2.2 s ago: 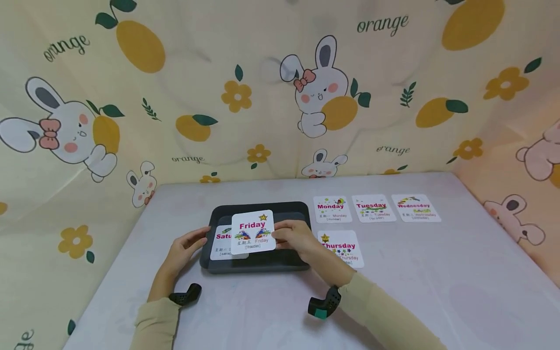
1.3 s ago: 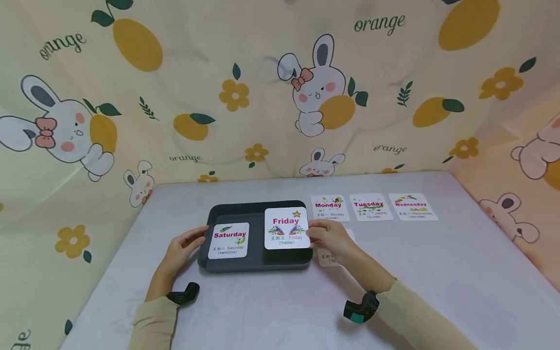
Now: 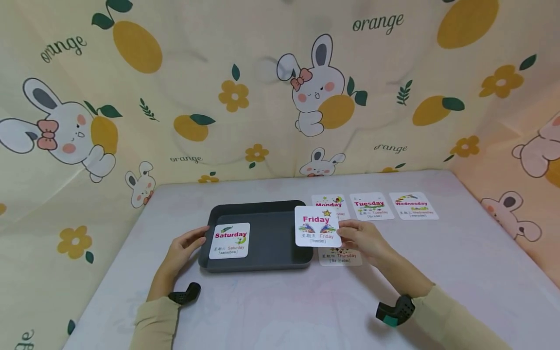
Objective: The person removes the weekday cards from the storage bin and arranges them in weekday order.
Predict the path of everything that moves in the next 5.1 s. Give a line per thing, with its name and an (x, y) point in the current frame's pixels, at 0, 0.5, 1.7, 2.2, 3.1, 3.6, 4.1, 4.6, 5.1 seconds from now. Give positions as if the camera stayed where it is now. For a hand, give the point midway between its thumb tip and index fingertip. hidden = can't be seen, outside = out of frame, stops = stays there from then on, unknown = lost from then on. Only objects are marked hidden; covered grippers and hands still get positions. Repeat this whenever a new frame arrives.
Friday flashcard: (318, 227) (328, 230) (357, 235) (374, 237) (387, 243) stops
right hand: (341, 228) (351, 230) (381, 235) (396, 238) (409, 244) (410, 246) (411, 246) (407, 246) (386, 246)

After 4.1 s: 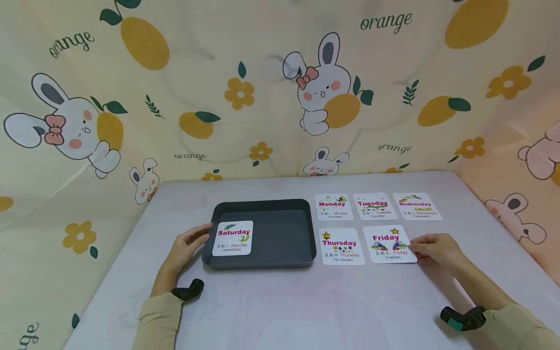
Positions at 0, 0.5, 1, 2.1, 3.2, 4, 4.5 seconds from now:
right hand: (414, 246) (411, 246) (389, 246) (337, 242) (288, 239) (264, 235) (260, 234)

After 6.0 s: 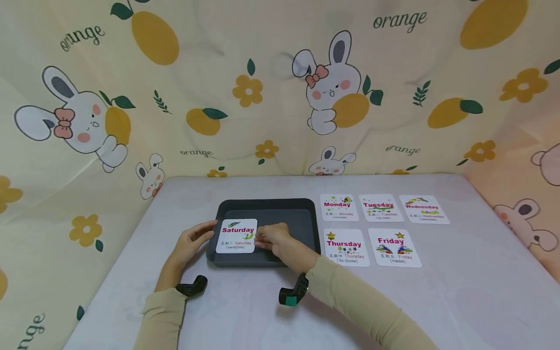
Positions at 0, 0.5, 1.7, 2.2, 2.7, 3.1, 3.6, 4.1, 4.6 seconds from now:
Saturday flashcard: (236, 236) (237, 237) (237, 236) (237, 237) (234, 236) (236, 235) (246, 232) (253, 233) (262, 232)
right hand: (264, 232) (259, 236) (267, 227) (263, 229) (254, 230) (257, 229) (267, 227) (275, 228) (285, 227)

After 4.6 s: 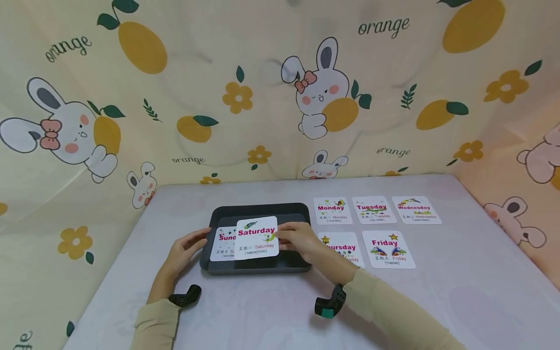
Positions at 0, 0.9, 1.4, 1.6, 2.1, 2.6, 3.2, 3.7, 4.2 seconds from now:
Saturday flashcard: (256, 237) (282, 232) (292, 231) (297, 232) (307, 232) (316, 231) (329, 231) (338, 232) (351, 234)
right hand: (279, 232) (305, 228) (317, 227) (321, 226) (329, 226) (339, 226) (351, 226) (360, 226) (371, 228)

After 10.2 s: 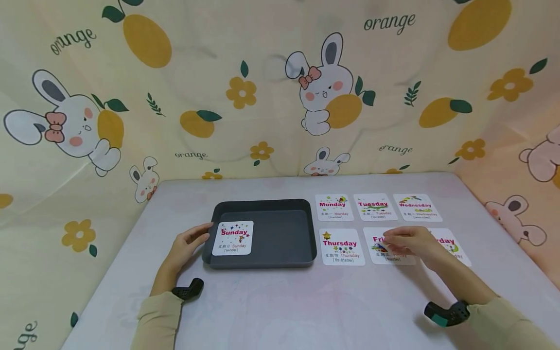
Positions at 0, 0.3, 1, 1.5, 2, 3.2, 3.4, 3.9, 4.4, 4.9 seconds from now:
right hand: (389, 238) (375, 239) (343, 234) (323, 233) (304, 234) (267, 228) (265, 226) (264, 223) (260, 221) (259, 220)

